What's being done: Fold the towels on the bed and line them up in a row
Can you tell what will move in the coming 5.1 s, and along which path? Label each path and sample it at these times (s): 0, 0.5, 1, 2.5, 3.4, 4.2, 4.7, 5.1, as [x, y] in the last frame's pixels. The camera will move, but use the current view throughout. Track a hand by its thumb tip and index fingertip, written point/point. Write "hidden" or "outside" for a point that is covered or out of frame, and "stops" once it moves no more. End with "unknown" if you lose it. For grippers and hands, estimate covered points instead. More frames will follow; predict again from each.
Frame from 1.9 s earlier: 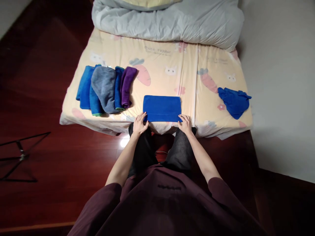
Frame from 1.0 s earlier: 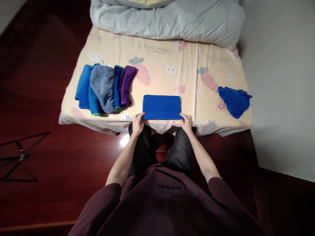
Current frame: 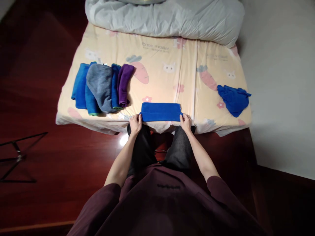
blue towel: [161, 112] [161, 112] [161, 113] [161, 114] [161, 115] [162, 115] [160, 109] [158, 101]
right hand: [181, 115]/[180, 117] [181, 115]/[180, 117] [181, 116]/[180, 115] [181, 116]/[181, 114] [180, 113]/[181, 117] [181, 114]/[183, 119] [167, 113]/[172, 98] [153, 103]/[153, 98]

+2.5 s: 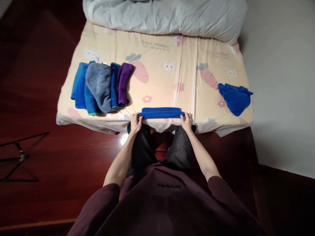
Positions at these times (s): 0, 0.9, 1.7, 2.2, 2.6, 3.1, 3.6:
blue towel: [161, 113] [162, 114] [163, 115] [160, 108] [158, 100] [126, 93] [111, 83]
right hand: [181, 115]/[181, 113] [180, 112]/[181, 116] [182, 114]/[183, 118] [168, 113]/[172, 97] [153, 102]/[153, 97] [107, 89]/[118, 88] [91, 81]/[104, 79]

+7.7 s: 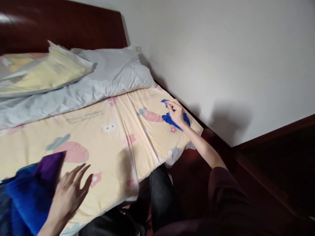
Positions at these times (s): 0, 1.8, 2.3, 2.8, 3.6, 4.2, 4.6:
blue towel with white tag: [174, 119] outside outside outside outside outside [143, 199]
right hand: [169, 104]/[164, 102] [185, 199]/[182, 200] outside [178, 182]/[177, 179] [208, 158]/[203, 151] [223, 163]/[220, 158] [190, 132]/[191, 129]

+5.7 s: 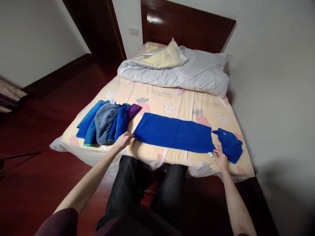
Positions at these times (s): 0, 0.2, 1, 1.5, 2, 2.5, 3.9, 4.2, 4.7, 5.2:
left hand: [132, 138]/[136, 138] [134, 142]/[139, 143] [149, 139]/[151, 135] [152, 141]/[154, 133] [152, 141]/[154, 133] [152, 139]/[153, 132] [148, 124]/[145, 118] stops
right hand: [214, 152]/[213, 152] [212, 157]/[208, 155] [195, 144]/[192, 139] [163, 139]/[163, 133] [201, 144]/[202, 139] [205, 145]/[207, 140] [198, 141]/[200, 135] [179, 131]/[181, 126] [206, 133]/[210, 130] [210, 132]/[213, 130]

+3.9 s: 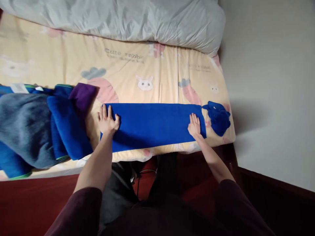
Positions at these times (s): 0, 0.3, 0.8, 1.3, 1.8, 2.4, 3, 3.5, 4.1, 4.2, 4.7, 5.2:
blue towel with white tag: [155, 125] [155, 125] [155, 125] [155, 125] [155, 125] [155, 125] [155, 125] [155, 125] [160, 125] [161, 125] [167, 145] [224, 189]
left hand: [118, 115]/[110, 106] [117, 115]/[110, 106] [119, 114]/[112, 106] [117, 114]/[110, 105] [116, 124]/[110, 115] [119, 167]/[112, 154] [116, 161]/[116, 157] [164, 120]/[166, 116] [166, 103]/[165, 103] [165, 102]/[165, 102] [170, 88]/[171, 88] unknown
right hand: [188, 122]/[189, 115] [165, 115]/[165, 107] [195, 110]/[200, 105] [200, 108]/[203, 104] [206, 138]/[206, 131] [182, 159]/[183, 152] [169, 153]/[168, 150] [166, 144]/[164, 143] [167, 145]/[163, 142] [168, 146]/[164, 143] [204, 160]/[195, 158] outside

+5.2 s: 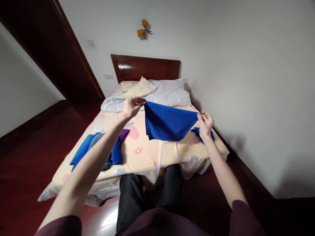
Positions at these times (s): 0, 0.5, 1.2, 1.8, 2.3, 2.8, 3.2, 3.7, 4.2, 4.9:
blue towel with white tag: [168, 122] [161, 141] [154, 147] [153, 138] [154, 146] [154, 149] stops
left hand: [146, 103]/[145, 100] [130, 130]/[129, 127] [134, 125]/[131, 125] [136, 150]/[135, 148] [140, 162]/[138, 161] [140, 166]/[138, 167] [142, 149]/[140, 153] [143, 136]/[141, 140] [143, 136]/[141, 138] [142, 135]/[142, 135]
right hand: [198, 114]/[201, 113] [191, 134]/[193, 131] [174, 125]/[176, 123] [170, 145]/[171, 143] [169, 157]/[172, 157] [172, 161]/[174, 160] [170, 150]/[172, 150] [165, 137]/[168, 138] [164, 132]/[166, 133] [165, 133]/[166, 133]

